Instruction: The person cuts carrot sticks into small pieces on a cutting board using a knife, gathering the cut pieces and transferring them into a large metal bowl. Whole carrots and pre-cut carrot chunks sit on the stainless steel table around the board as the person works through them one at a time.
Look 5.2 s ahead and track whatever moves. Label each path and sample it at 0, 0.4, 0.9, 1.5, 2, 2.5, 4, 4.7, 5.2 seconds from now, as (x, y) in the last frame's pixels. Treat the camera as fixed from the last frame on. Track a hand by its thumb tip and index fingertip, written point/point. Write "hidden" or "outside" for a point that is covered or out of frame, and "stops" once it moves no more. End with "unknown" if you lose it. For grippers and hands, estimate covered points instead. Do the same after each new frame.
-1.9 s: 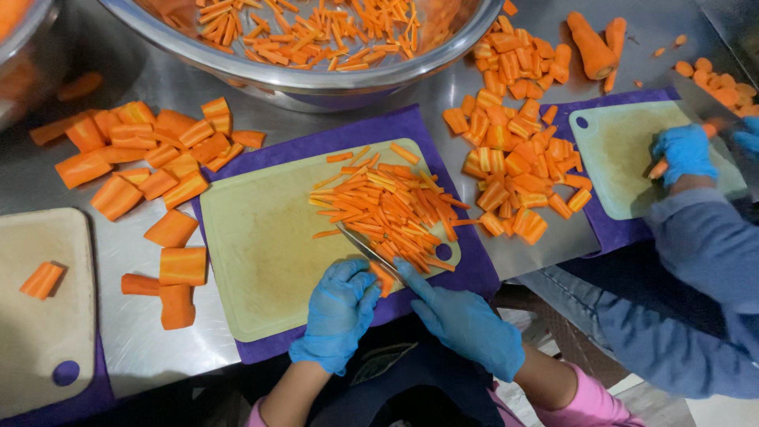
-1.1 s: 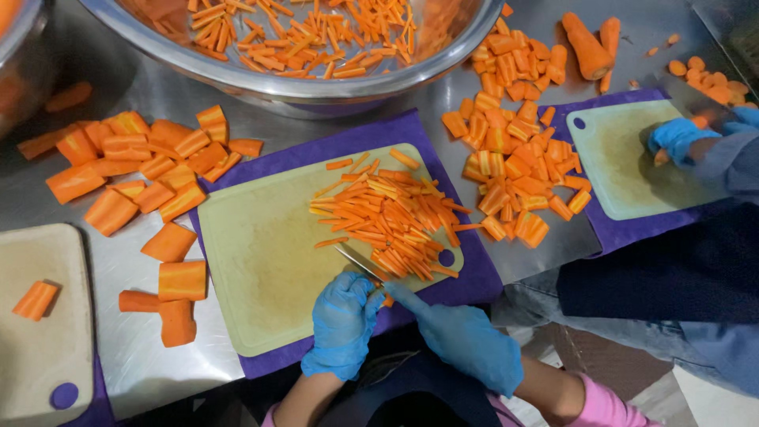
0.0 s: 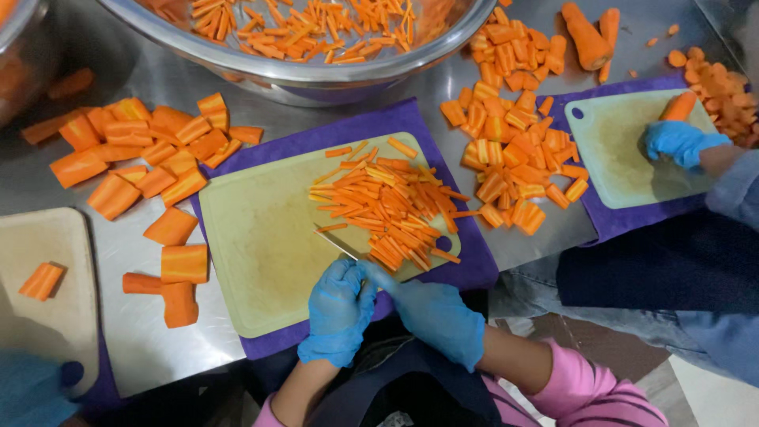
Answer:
kitchen knife: (349, 250) (371, 257) (357, 261) (361, 261) (383, 218) (384, 198) (391, 225) (386, 222) (365, 248)
left hand: (372, 282)/(366, 276) (373, 279)/(362, 277) (375, 285)/(360, 282) (372, 282)/(357, 286) (371, 257)/(352, 223) (346, 263)/(319, 221) (365, 305)/(356, 275) (365, 333)/(315, 274) (324, 290)/(285, 251)
right hand: (408, 302)/(379, 264) (425, 312)/(398, 271) (418, 314)/(387, 275) (422, 314)/(389, 276) (404, 258)/(400, 240) (362, 256)/(359, 223) (370, 279)/(372, 254) (365, 283)/(359, 261) (364, 297)/(358, 277)

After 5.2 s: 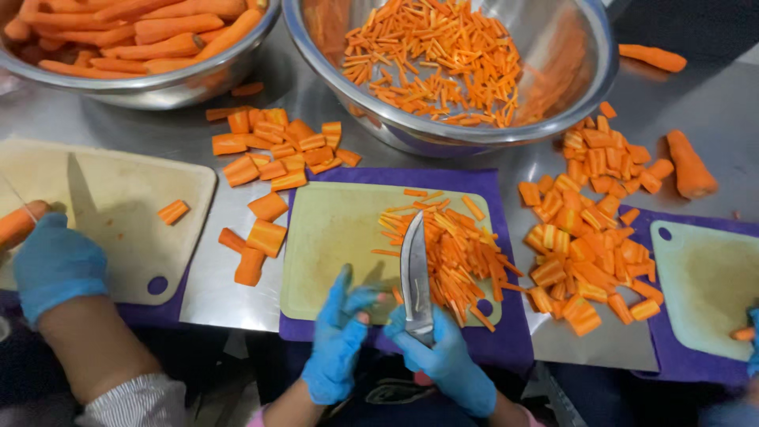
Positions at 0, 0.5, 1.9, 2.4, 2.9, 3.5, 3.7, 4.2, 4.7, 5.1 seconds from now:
kitchen knife: (416, 291) (425, 308) (411, 307) (411, 300) (411, 295) (411, 298) (408, 302) (421, 280) (409, 293) (420, 287)
oblong carrot slab: (249, 266) (252, 270) (415, 317) (416, 315) (415, 314) (414, 312) (410, 313) hidden hidden hidden
square striped carrot slab: (266, 237) (266, 237) (266, 237) (266, 237) (266, 237) (266, 237) (266, 237) (266, 237) (275, 235) (422, 311)
left hand: (369, 311)/(348, 265) (264, 286)/(240, 268) (414, 326)/(402, 315) (417, 321)/(402, 312) (414, 323)/(399, 317) (409, 323)/(400, 318) (411, 326)/(404, 318) (393, 292)/(392, 274) (282, 254)/(268, 225) (421, 329)/(410, 309)
right hand: (400, 335)/(401, 315) (460, 352)/(457, 331) (457, 375)/(437, 328) (449, 355)/(438, 314) (446, 356)/(436, 314) (441, 357)/(434, 312) (448, 371)/(430, 327) (443, 331)/(443, 289) (434, 344)/(431, 301) (442, 340)/(442, 291)

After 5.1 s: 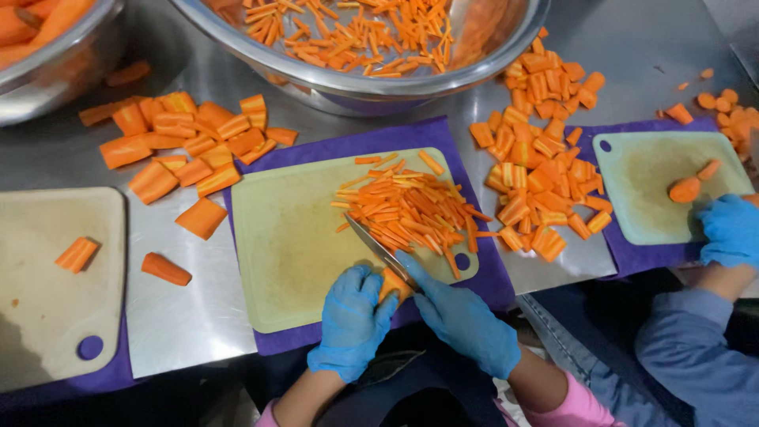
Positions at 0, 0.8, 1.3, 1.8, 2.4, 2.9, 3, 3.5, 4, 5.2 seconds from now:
kitchen knife: (384, 254) (374, 258) (369, 252) (372, 263) (380, 263) (374, 263) (375, 266) (372, 257) (365, 259) (392, 220)
square striped carrot slab: (393, 286) (383, 285) (381, 279) (383, 293) (383, 290) (380, 290) (382, 292) (379, 286) (374, 287) hidden
left hand: (395, 296)/(379, 279) (386, 287)/(371, 286) (379, 281)/(366, 281) (384, 291)/(372, 284) (384, 287)/(375, 280) (380, 293)/(372, 283) (381, 293)/(372, 283) (378, 293)/(370, 284) (372, 299)/(370, 291) (217, 222)/(186, 194)
right hand: (418, 300)/(407, 253) (432, 315)/(403, 276) (421, 300)/(394, 264) (425, 321)/(395, 284) (427, 320)/(410, 281) (417, 315)/(403, 275) (422, 327)/(403, 288) (415, 317)/(401, 278) (403, 312)/(386, 270) (417, 268)/(416, 230)

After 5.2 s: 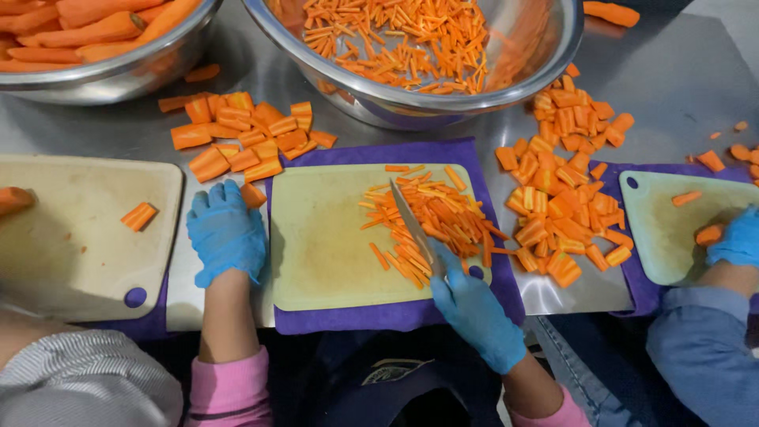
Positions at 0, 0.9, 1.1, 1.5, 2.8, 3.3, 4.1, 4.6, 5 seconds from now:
kitchen knife: (416, 234) (398, 276) (399, 277) (395, 280) (387, 277) (385, 269) (384, 296) (381, 288) (373, 277)
tapered carrot slab: (250, 196) (402, 297) (403, 298) (403, 300) (396, 302) (393, 296) stops
left hand: (256, 215)/(233, 186) (398, 297)/(390, 277) (400, 298)/(390, 281) (404, 299)/(394, 288) (396, 303)/(386, 293) (383, 295)/(370, 292) (391, 314)/(380, 303) (383, 308)/(371, 303) (381, 306)/(371, 298)
right hand: (435, 282)/(438, 246) (434, 333)/(426, 289) (436, 336)/(427, 294) (439, 341)/(420, 302) (433, 339)/(411, 297) (416, 317)/(405, 278) (436, 361)/(411, 322) (429, 350)/(412, 313) (414, 332)/(397, 293)

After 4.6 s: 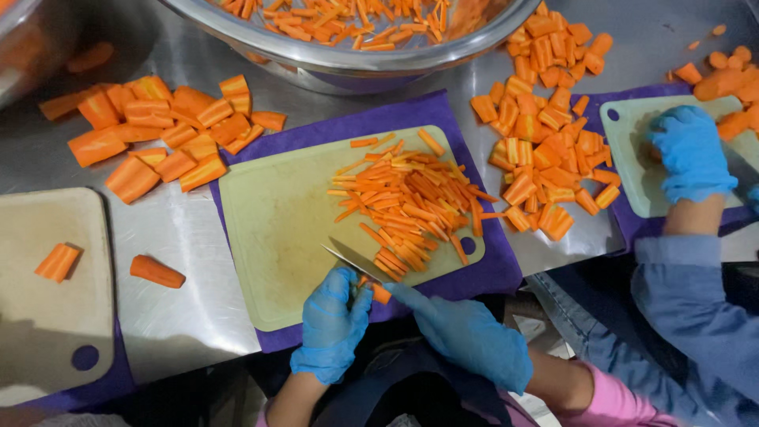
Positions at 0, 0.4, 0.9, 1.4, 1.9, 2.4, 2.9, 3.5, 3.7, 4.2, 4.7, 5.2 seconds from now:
kitchen knife: (363, 266) (353, 255) (348, 264) (349, 252) (325, 267) (389, 194) (358, 250) (369, 247) (366, 249) (371, 247) (376, 256) (371, 253)
tapered carrot slab: (375, 291) (374, 287) (362, 283) (362, 278) (345, 286) hidden hidden hidden hidden hidden hidden hidden
small carrot slab: (174, 165) (174, 165) (174, 165) (174, 165) (174, 165) (174, 165) (262, 191) (370, 266) (381, 275) (384, 278) (381, 277) (377, 278)
left hand: (368, 287)/(355, 285) (366, 286)/(354, 281) (363, 287)/(353, 279) (352, 281)/(339, 274) (355, 293)/(341, 283) (258, 171)/(250, 145) (259, 204)/(251, 194) (368, 271)/(356, 266) (381, 275)/(367, 271) (387, 285)/(377, 271) (388, 287)/(381, 274) (387, 286)/(377, 269)
right hand: (422, 319)/(399, 285) (405, 304)/(381, 267) (415, 315)/(378, 283) (394, 295)/(371, 258) (396, 310)/(355, 282) (413, 240)/(412, 228) (400, 284)/(397, 266) (415, 294)/(404, 256) (423, 304)/(402, 260) (415, 287)/(392, 250) (430, 308)/(400, 269) (430, 312)/(403, 272)

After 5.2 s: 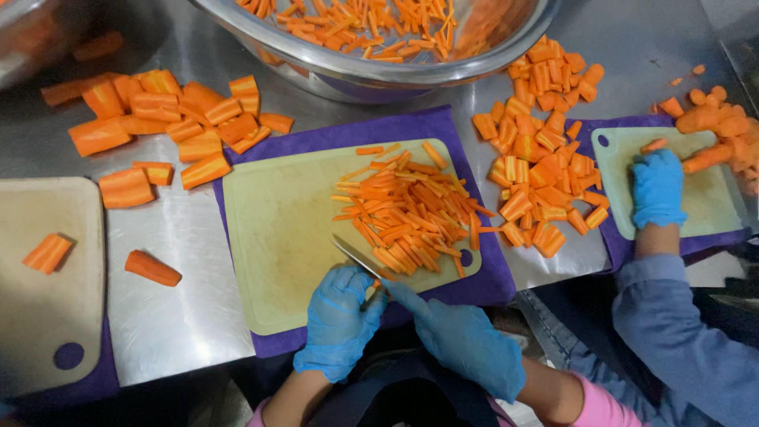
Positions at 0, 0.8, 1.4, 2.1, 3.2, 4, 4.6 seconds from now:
kitchen knife: (365, 261) (364, 261) (386, 216) (373, 244) (363, 259) (353, 251) (354, 255)
wide carrot slab: (126, 189) (126, 189) (110, 183) (390, 286) (379, 285) (381, 292) (381, 294)
left hand: (381, 295)/(373, 277) (380, 297)/(373, 285) (194, 194)/(183, 152) (372, 307)/(372, 259) (374, 290)/(365, 279) (360, 278)/(347, 273) (364, 284)/(353, 278)
right hand: (422, 323)/(397, 281) (416, 319)/(392, 278) (413, 263)/(410, 229) (406, 288)/(405, 267) (418, 317)/(391, 280) (403, 313)/(382, 269) (401, 318)/(382, 276)

